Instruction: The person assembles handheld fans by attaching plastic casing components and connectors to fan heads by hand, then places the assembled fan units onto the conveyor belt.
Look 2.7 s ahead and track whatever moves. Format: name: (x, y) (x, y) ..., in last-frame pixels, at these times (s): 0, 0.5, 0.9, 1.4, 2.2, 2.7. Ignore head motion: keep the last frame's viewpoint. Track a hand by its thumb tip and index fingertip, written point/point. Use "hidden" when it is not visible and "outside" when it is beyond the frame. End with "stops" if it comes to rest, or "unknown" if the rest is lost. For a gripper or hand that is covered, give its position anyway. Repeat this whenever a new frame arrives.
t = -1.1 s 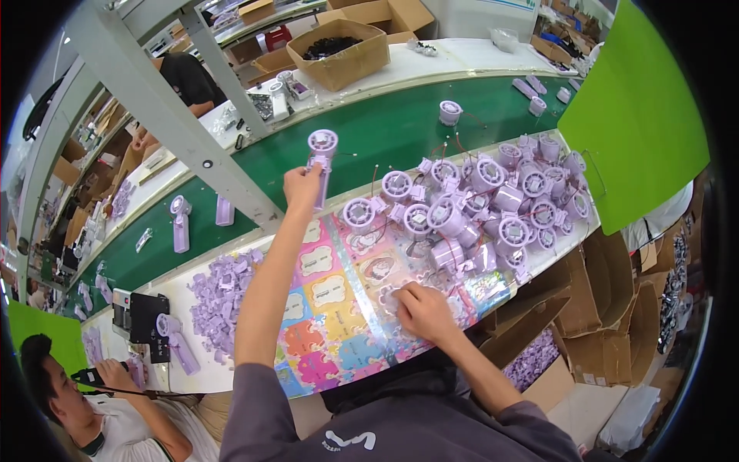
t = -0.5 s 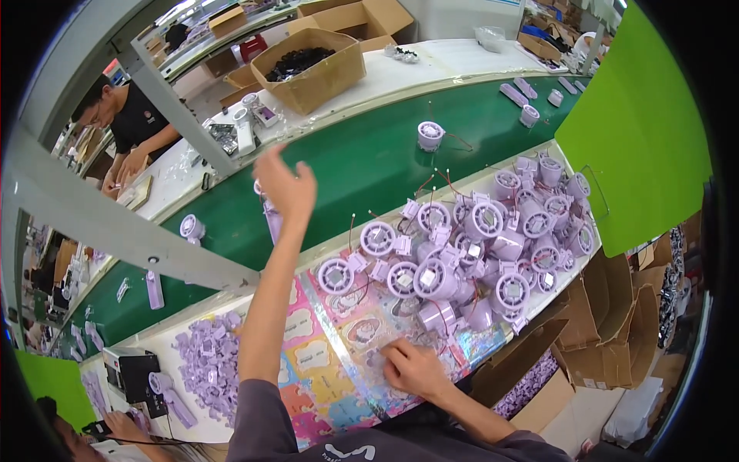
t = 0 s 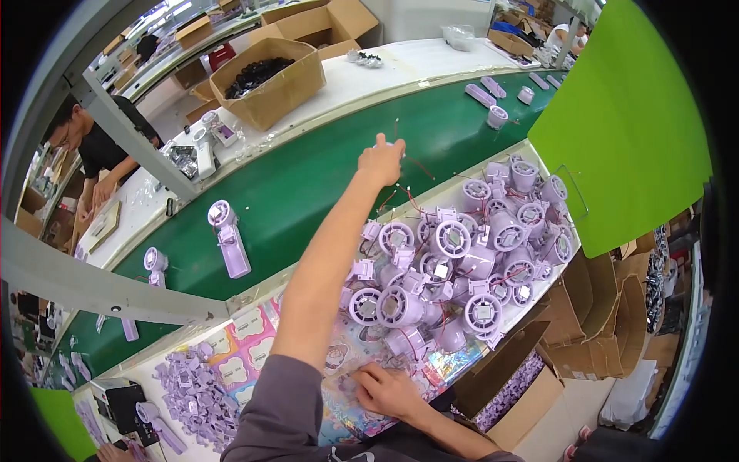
round lilac fan head with wires: (390, 150) (284, 361) (277, 409) (277, 406) (281, 409) (284, 416)
small lilac plastic connector: hidden hidden hidden (208, 342) (283, 372) (283, 381)
left hand: (395, 166)/(398, 149) (308, 343)/(291, 321) (302, 399)/(288, 385) (303, 394)/(286, 381) (304, 393)/(270, 386) (305, 395)/(273, 393)
right hand: (358, 388)/(357, 377) (368, 374)/(361, 368) (218, 364)/(207, 352) (218, 351)/(209, 336) (286, 371)/(281, 353) (290, 384)/(288, 372)

